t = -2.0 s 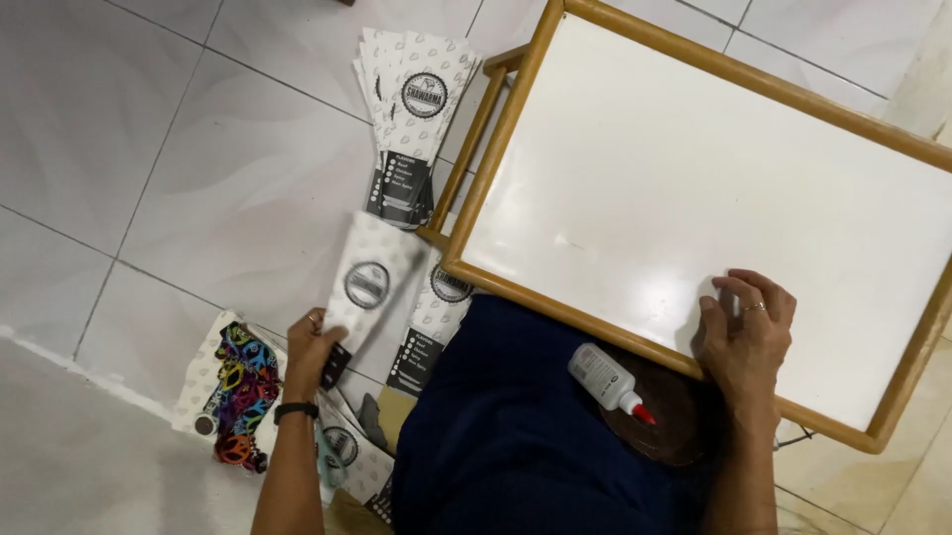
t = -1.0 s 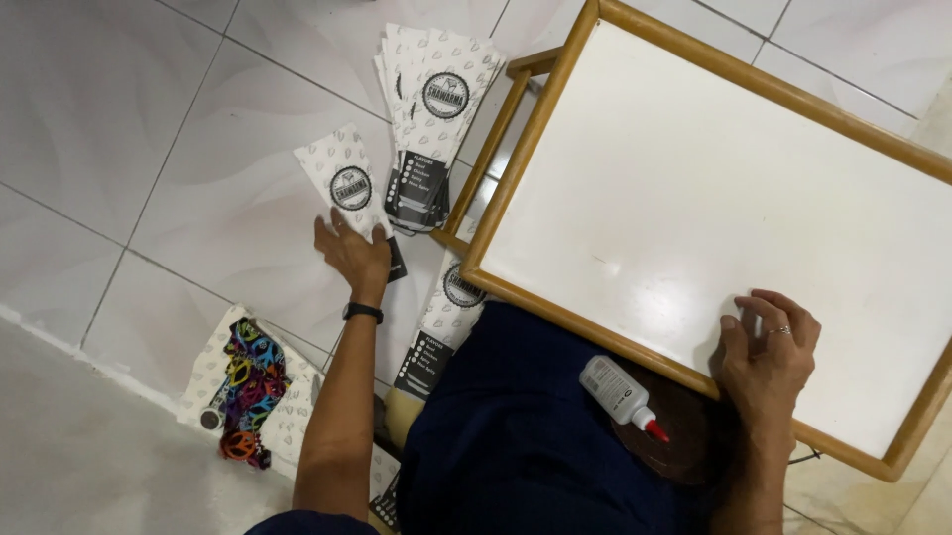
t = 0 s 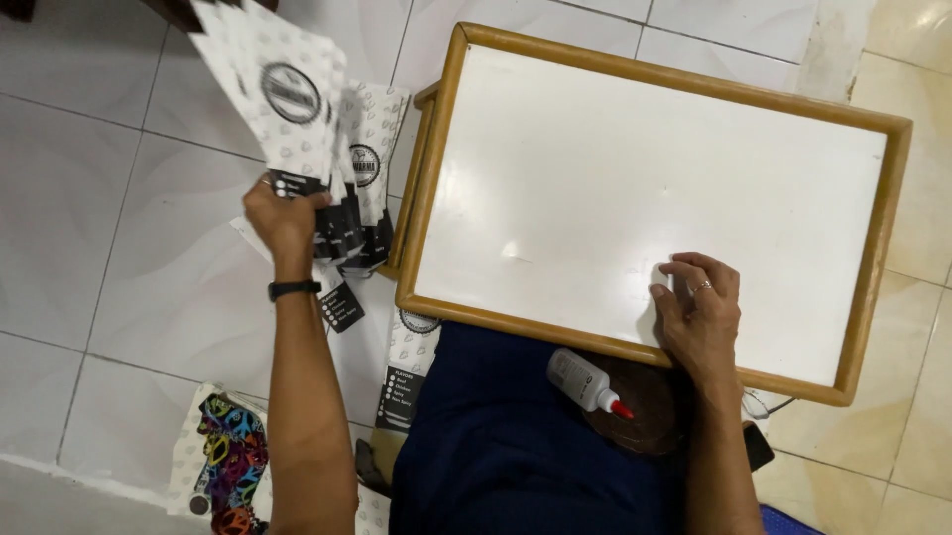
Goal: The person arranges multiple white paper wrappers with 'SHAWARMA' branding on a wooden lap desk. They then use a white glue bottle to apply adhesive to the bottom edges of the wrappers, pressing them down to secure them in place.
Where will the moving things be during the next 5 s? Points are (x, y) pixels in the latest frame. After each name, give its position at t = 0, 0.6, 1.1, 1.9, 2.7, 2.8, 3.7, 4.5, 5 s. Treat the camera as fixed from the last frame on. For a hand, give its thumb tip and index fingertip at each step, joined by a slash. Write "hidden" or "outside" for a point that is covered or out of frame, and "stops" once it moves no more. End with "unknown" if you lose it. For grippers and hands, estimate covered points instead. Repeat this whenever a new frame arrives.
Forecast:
stack of shawarma paper wrappers: (295, 134) (574, 175) (613, 180) (602, 171) (563, 167) stops
white shawarma paper wrapper: hidden hidden hidden (761, 210) (785, 211) (785, 216) (857, 229) (847, 231) (851, 235)
white shawarma paper wrapper: hidden hidden hidden (704, 215) hidden hidden (737, 204) stops
left hand: (330, 198)/(304, 187) (576, 220)/(551, 224) (619, 260)/(614, 222) (695, 283)/(684, 239) (740, 280)/(740, 250) (735, 275)/(731, 244) (775, 347)/(780, 337) (778, 346)/(773, 341) (776, 347)/(773, 345)
right hand: (656, 286)/(663, 271) (583, 254)/(634, 210) (655, 260)/(662, 238) (748, 305)/(751, 292) (740, 293)/(810, 270) (742, 293)/(806, 266) (819, 339)/(824, 337) (812, 350)/(815, 347) (808, 353)/(812, 349)

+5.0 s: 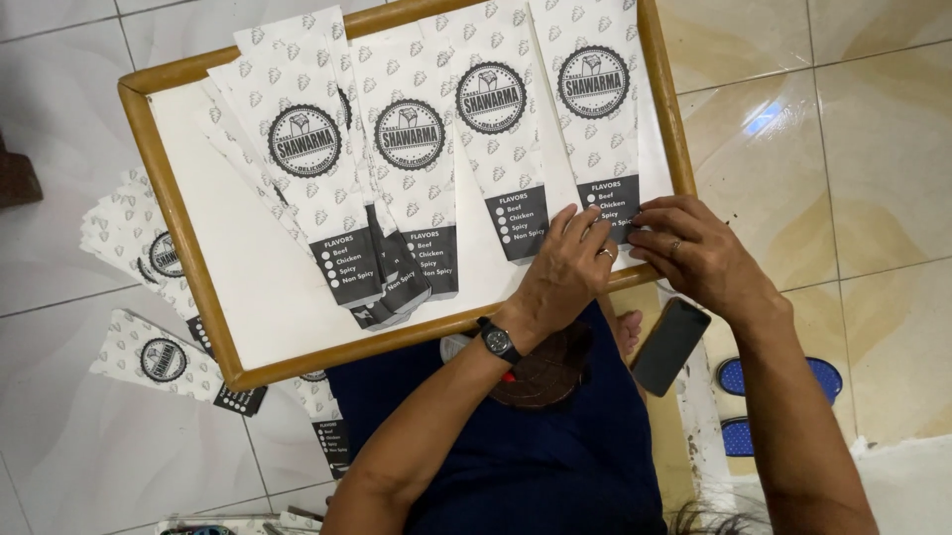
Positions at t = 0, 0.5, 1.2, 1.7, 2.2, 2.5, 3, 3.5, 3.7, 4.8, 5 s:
white shawarma paper wrapper: (498, 126) (498, 126) (498, 126) (498, 126) (499, 129) (522, 127) (512, 133) (503, 124) (502, 123) (498, 130) (496, 131)
left hand: (609, 248)/(603, 248) (614, 248)/(599, 245) (606, 237)/(595, 247) (600, 241)/(601, 244) (527, 235)/(545, 228) (537, 244)/(557, 225) (532, 249)/(536, 229) (528, 264)/(525, 254) (528, 264)/(523, 258) (531, 250)/(517, 251) (530, 263)/(513, 257)
right hand: (629, 245)/(630, 239) (631, 242)/(629, 242) (625, 236)/(636, 233) (640, 239)/(634, 228) (634, 232)/(621, 206) (624, 218)/(612, 194) (619, 222)/(607, 198) (557, 250)/(550, 250) (543, 253)/(542, 253) (532, 256)/(536, 257) (533, 251)/(540, 254)

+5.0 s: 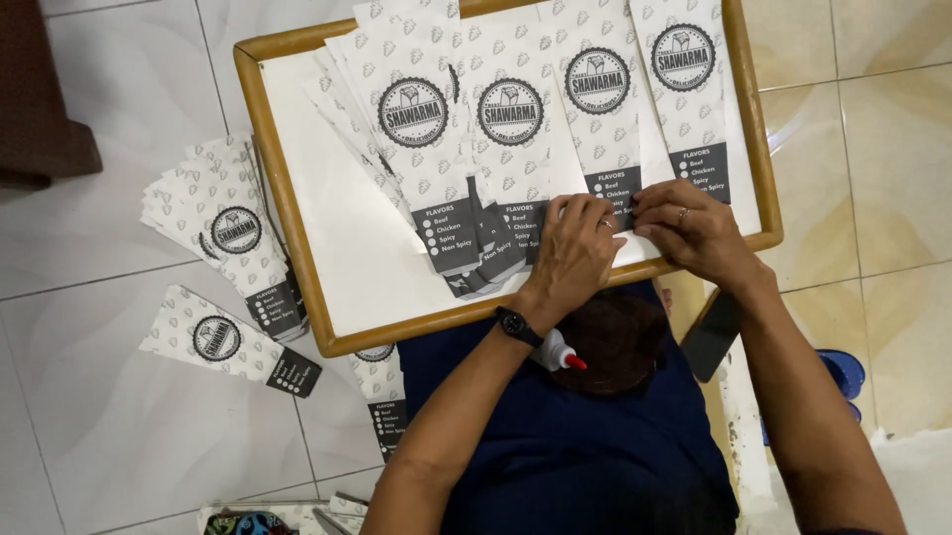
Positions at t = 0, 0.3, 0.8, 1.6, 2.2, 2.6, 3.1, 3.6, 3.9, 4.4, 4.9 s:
stack of shawarma paper wrappers: (421, 149) (421, 149) (421, 149) (421, 149) (421, 149) (377, 160) stops
white shawarma paper wrapper: (602, 108) (601, 109) (603, 107) (627, 101) stops
white shawarma paper wrapper: (513, 140) (513, 140) (513, 140) (513, 140) (515, 139) (539, 126) (535, 128) (532, 131) stops
left hand: (625, 236)/(607, 230) (618, 228)/(603, 235) (609, 230)/(602, 228) (634, 222)/(644, 186) (526, 217)/(538, 189) (476, 222)/(472, 193) (555, 258)/(551, 248) (561, 259)/(556, 254) (560, 251)/(551, 250) (560, 248)/(548, 254) (545, 252)/(548, 241)
right hand: (634, 222)/(641, 225) (632, 223)/(639, 226) (642, 225)/(644, 212) (704, 201)/(707, 182) (647, 211)/(641, 195) (557, 237)/(559, 215) (577, 244)/(576, 236) (577, 241)/(579, 240) (575, 250)/(580, 249) (575, 244)/(581, 244) (585, 247)/(580, 237)

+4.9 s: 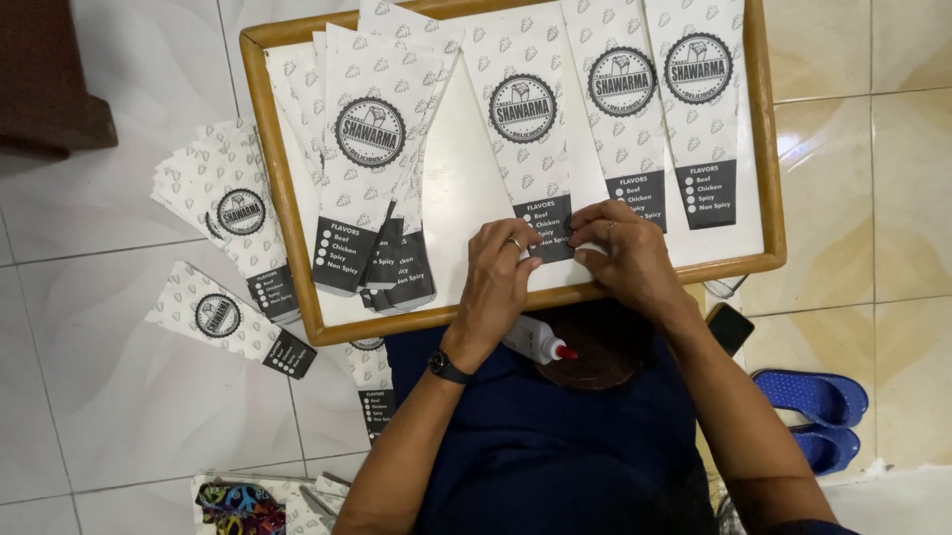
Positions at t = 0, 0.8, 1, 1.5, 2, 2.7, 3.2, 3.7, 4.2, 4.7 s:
white shawarma paper wrapper: (528, 137) (550, 130) (551, 128) (556, 124) stops
white shawarma paper wrapper: hidden hidden hidden hidden hidden (374, 161) (422, 168) (509, 171) (496, 138) (500, 138)
left hand: (536, 259)/(539, 247) (552, 254)/(569, 230) (551, 251)/(569, 227) (556, 248)/(571, 221) (494, 238)/(515, 220) (394, 220)/(368, 177) (405, 210)/(391, 217) (520, 233)/(504, 193) (514, 224)/(506, 218) (521, 270)/(516, 264)
right hand: (578, 256)/(573, 246) (637, 234)/(637, 213) (636, 235)/(638, 213) (637, 235)/(639, 211) (642, 232)/(642, 206) (563, 244)/(562, 221) (506, 256)/(503, 233) (565, 216)/(560, 192) (552, 244)/(554, 234) (532, 257)/(530, 258)

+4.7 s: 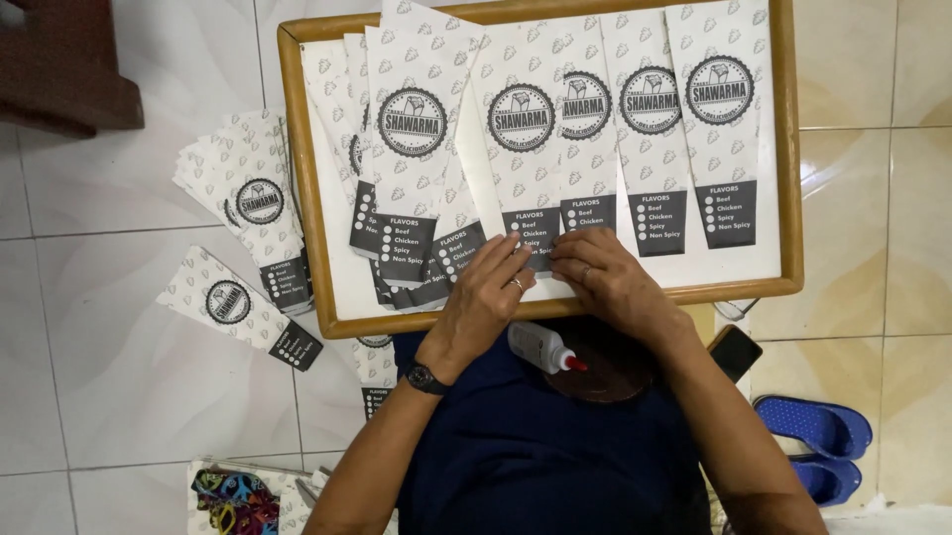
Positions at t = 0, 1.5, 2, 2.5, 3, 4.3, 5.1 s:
stack of shawarma paper wrappers: (409, 158) (409, 158) (409, 158) (409, 158) (415, 170) (322, 188) (330, 188)
left hand: (537, 278)/(532, 273) (522, 269)/(533, 255) (530, 266)/(546, 247) (463, 222)/(431, 193) (399, 218)/(349, 212) (320, 238)/(260, 217) (481, 282)/(476, 273)
right hand: (551, 266)/(548, 267) (562, 268)/(548, 260) (588, 255)/(579, 234) (566, 256)/(561, 237) (445, 246)/(475, 183) (485, 204)/(498, 164) (497, 272)/(499, 271)

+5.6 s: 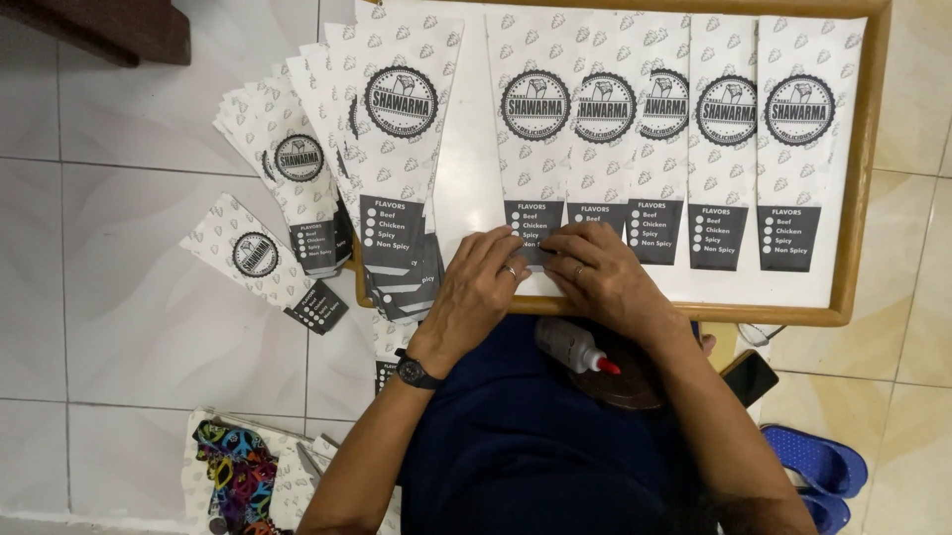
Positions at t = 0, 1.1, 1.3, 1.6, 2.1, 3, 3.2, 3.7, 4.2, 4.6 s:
white shawarma paper wrapper: (724, 141) (724, 141) (724, 141) (724, 141) (724, 141) (733, 140) (737, 141) (753, 143) stops
white shawarma paper wrapper: (601, 137) (601, 137) (601, 137) (601, 137) (605, 137) (621, 137) stops
white shawarma paper wrapper: (534, 134) (536, 134) (535, 134) (535, 135) (542, 135) (558, 135) (560, 136) stops
left hand: (531, 266)/(521, 262) (526, 260)/(519, 265) (519, 259)/(522, 254) (512, 261)/(527, 250) (519, 260)/(539, 236) (589, 259)/(603, 231) stops
right hand: (544, 265)/(545, 263) (549, 253)/(549, 261) (549, 259)/(550, 254) (551, 259)/(546, 253) (587, 255)/(592, 227) (655, 253)/(658, 235) (675, 249)/(682, 232) (702, 248)/(711, 233) (651, 251)/(658, 233) (650, 252)/(660, 233)

